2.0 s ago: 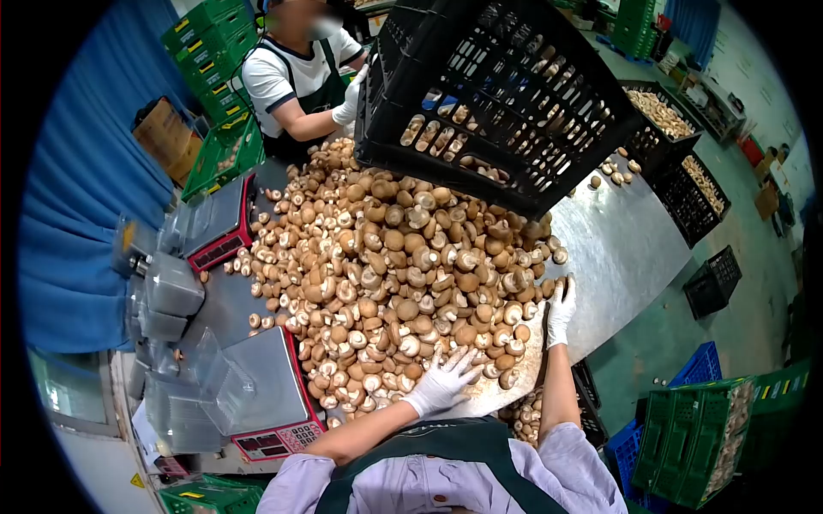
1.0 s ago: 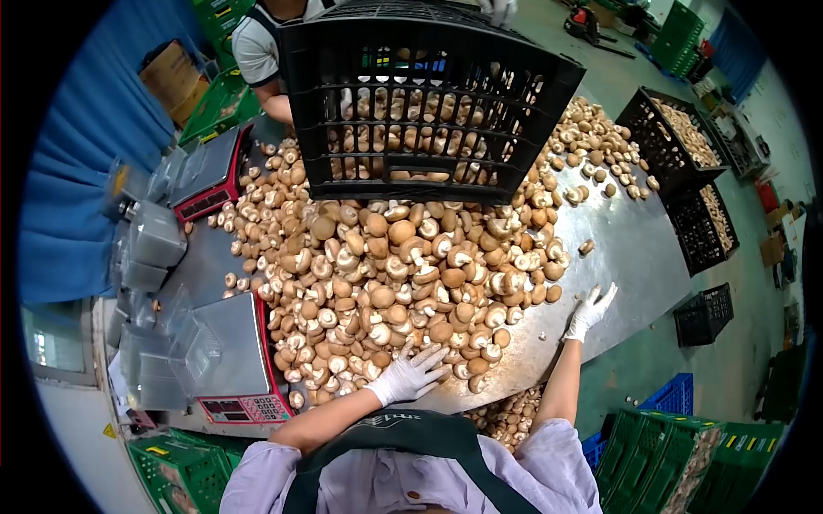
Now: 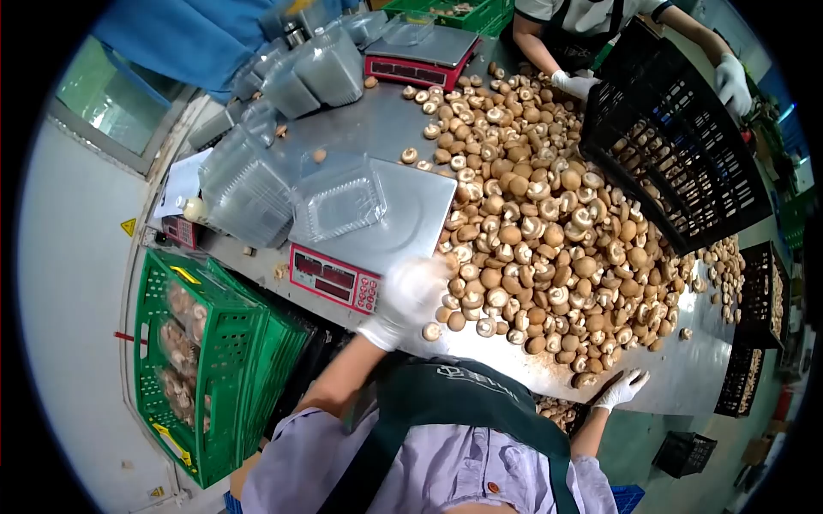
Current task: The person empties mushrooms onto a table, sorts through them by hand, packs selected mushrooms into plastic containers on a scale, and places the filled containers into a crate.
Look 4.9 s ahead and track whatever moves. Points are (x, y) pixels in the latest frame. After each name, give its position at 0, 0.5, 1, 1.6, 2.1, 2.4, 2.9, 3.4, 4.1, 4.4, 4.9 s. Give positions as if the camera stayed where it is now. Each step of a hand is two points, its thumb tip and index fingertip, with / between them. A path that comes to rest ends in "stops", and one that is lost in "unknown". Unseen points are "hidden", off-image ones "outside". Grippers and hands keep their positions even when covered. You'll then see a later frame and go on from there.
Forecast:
clear plastic clamshell container: (339, 203) (358, 206) (368, 200) (368, 200) (365, 201) (360, 212) stops
handful of brown mushrooms: hidden hidden hidden hidden hidden hidden (458, 324) (452, 320) (459, 312) (459, 307) (462, 303)
left hand: (438, 288)/(445, 276) (387, 243)/(380, 223) (479, 314)/(488, 295) (481, 294)/(487, 276) (403, 242)/(397, 225) (414, 270)/(416, 255) (470, 308)/(478, 312) (463, 297)/(473, 303) (466, 290)/(477, 291) (462, 280)/(465, 290) (464, 278)/(481, 284)
right hand: (638, 368)/(646, 370) (641, 373)/(646, 374) (614, 380)/(625, 381) (601, 367)/(608, 360) (494, 337)/(501, 332) (497, 343)/(504, 341) (502, 307)/(505, 298) (481, 280)/(494, 272) (478, 272)/(490, 238) (480, 268)/(485, 241) (569, 188)/(567, 170)

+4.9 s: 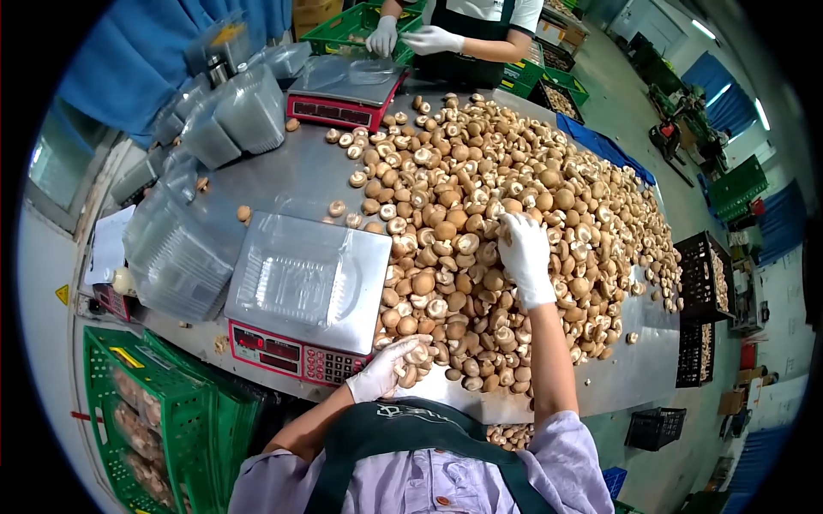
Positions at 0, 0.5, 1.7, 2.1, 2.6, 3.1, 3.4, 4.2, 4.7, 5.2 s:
handful of brown mushrooms: (414, 362) (416, 374) (410, 358) (416, 365) (371, 348) (408, 359) (407, 367) (280, 284) (310, 287) (306, 288)
round brown mushroom: hidden hidden hidden (438, 306) (454, 310) (423, 283) (424, 289) hidden hidden hidden
left hand: (413, 339)/(429, 340) (420, 345)/(435, 361) (399, 326)/(426, 339) (408, 336)/(428, 350) (372, 322)/(398, 331) (403, 333)/(424, 325) (402, 348)/(422, 329) (298, 282)/(277, 249) (324, 289)/(316, 265) (435, 339)/(452, 347)
right hand: (508, 235)/(506, 217) (461, 339)/(466, 318) (478, 266)/(485, 238) (444, 314)/(445, 295) (463, 318)/(455, 310) (441, 301)/(448, 280) (425, 301)/(433, 276) (527, 330)/(535, 317) (556, 314)/(550, 301) (491, 327)/(507, 309)

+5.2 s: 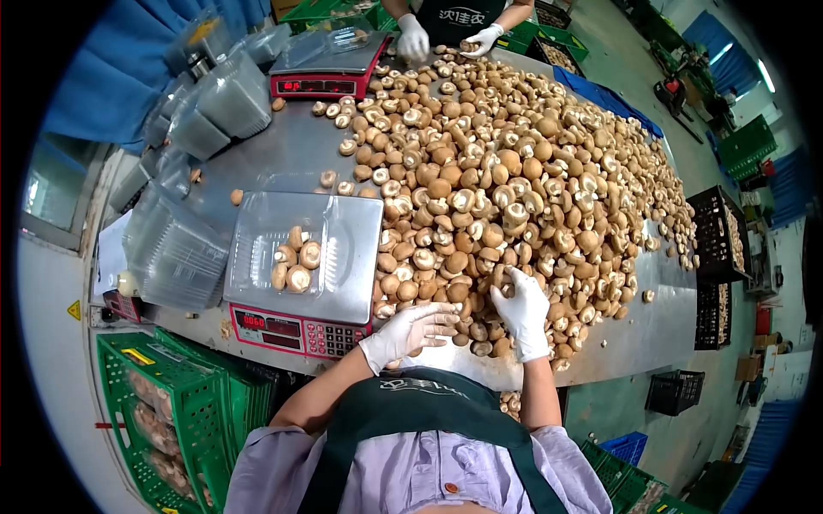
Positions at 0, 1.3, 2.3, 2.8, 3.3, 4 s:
left hand: (434, 302)/(454, 311) (421, 297)/(421, 270) (468, 355)/(479, 330) (514, 360)/(518, 364) (524, 345)/(530, 363) (517, 346)/(520, 356)
right hand: (495, 287)/(511, 267) (489, 329)/(493, 317) (556, 367)/(585, 361) (556, 379)/(571, 361) (575, 367)/(580, 354) (567, 348)/(572, 339)

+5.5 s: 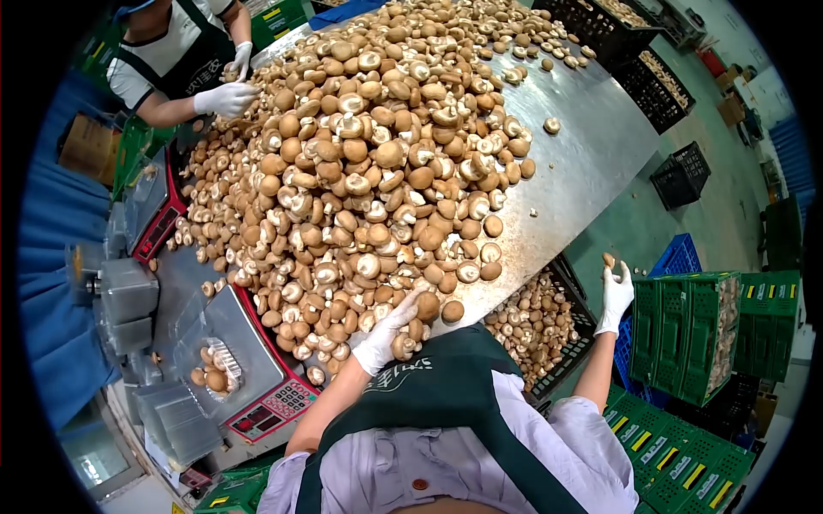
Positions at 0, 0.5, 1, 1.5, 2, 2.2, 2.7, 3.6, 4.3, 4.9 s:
handful of brown mushrooms: (414, 326) (406, 328) (417, 327) (310, 346) (207, 367) (206, 368) stops
left hand: (413, 306)/(421, 288) (405, 313)/(415, 293) (407, 299)/(434, 295) (285, 320)/(303, 313) (217, 364)/(191, 349) (208, 363)/(184, 351) (393, 308)/(406, 303) (404, 316)/(416, 314) (404, 304)/(419, 313) (391, 297)/(423, 304)
right hand: (608, 266)/(620, 259) (472, 279)/(473, 264) (470, 268)/(454, 263) (469, 265)/(463, 254) (428, 250)/(426, 223) (476, 231)/(468, 215) (439, 230)/(457, 215) (444, 235)/(448, 242) (417, 212)/(426, 231) (420, 268)/(431, 271)

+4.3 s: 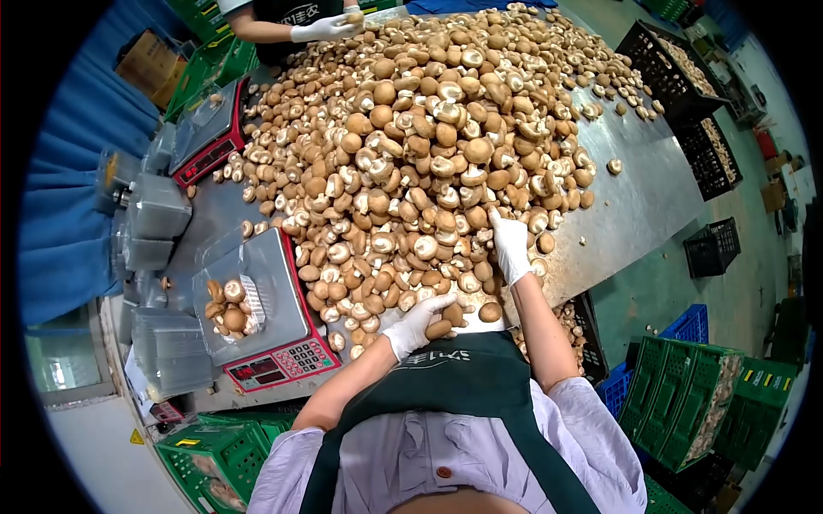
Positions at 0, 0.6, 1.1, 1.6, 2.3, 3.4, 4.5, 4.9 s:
handful of brown mushrooms: (444, 321) (446, 324) (444, 317) (446, 318) (248, 285) (177, 342) hidden hidden
small brown mushroom: hidden hidden (507, 224) (622, 284) hidden hidden hidden hidden
round brown mushroom: hidden hidden hidden hidden (512, 256) (524, 233) (465, 278) (486, 289)
left hand: (451, 292)/(463, 304) (444, 281)/(469, 296) (447, 299)/(460, 293) (450, 291)/(464, 303) (250, 265)/(241, 255) (163, 328)/(161, 323) (187, 335)/(188, 329) (197, 321)/(196, 315)
right hand: (484, 210)/(487, 230) (481, 260)/(488, 267) (500, 228)/(515, 216) (636, 283)/(629, 271) (506, 264)/(516, 245) (543, 232)/(525, 214) (463, 299)/(462, 259) (476, 307)/(474, 266)

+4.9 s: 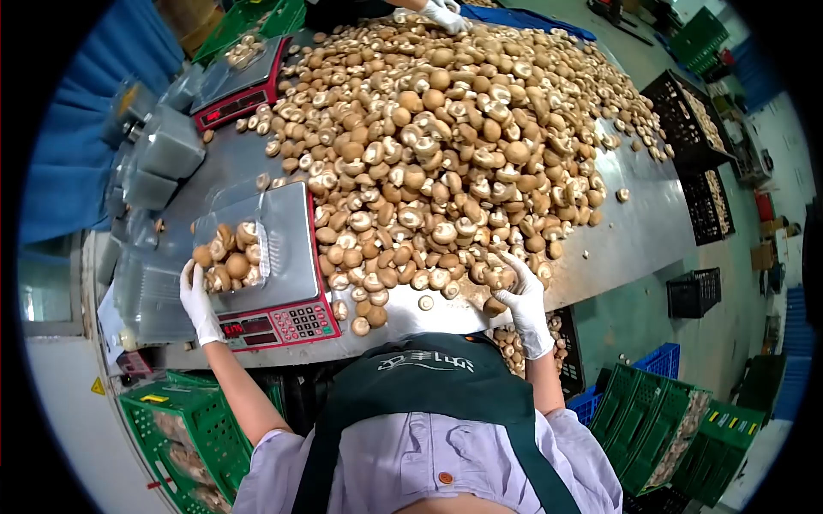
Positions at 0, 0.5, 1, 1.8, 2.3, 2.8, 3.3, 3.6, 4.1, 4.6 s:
clear plastic clamshell container: (231, 254) (239, 251) (239, 251) (234, 253) (243, 255) (245, 261) (274, 327) (267, 350) (211, 403) (203, 475)
round brown mushroom: (507, 276) (526, 277) (507, 235) hidden hidden hidden hidden hidden hidden hidden
left hand: (196, 265)/(194, 259) (206, 280)/(198, 268) (180, 301)/(178, 292) (170, 220)/(194, 209) (212, 295)/(215, 289) (220, 302)/(220, 299) (224, 343)/(217, 330) (216, 371)/(213, 354) (206, 428)/(199, 396) (197, 487)/(206, 485)
right hand: (495, 292)/(499, 253) (533, 285)/(526, 266) (503, 241)/(518, 220) (344, 216)/(342, 194) (279, 254)/(284, 244) (280, 278)/(281, 268) (295, 285)/(284, 288) (283, 308)/(267, 306) (280, 403)/(272, 393) (286, 371)/(286, 370)

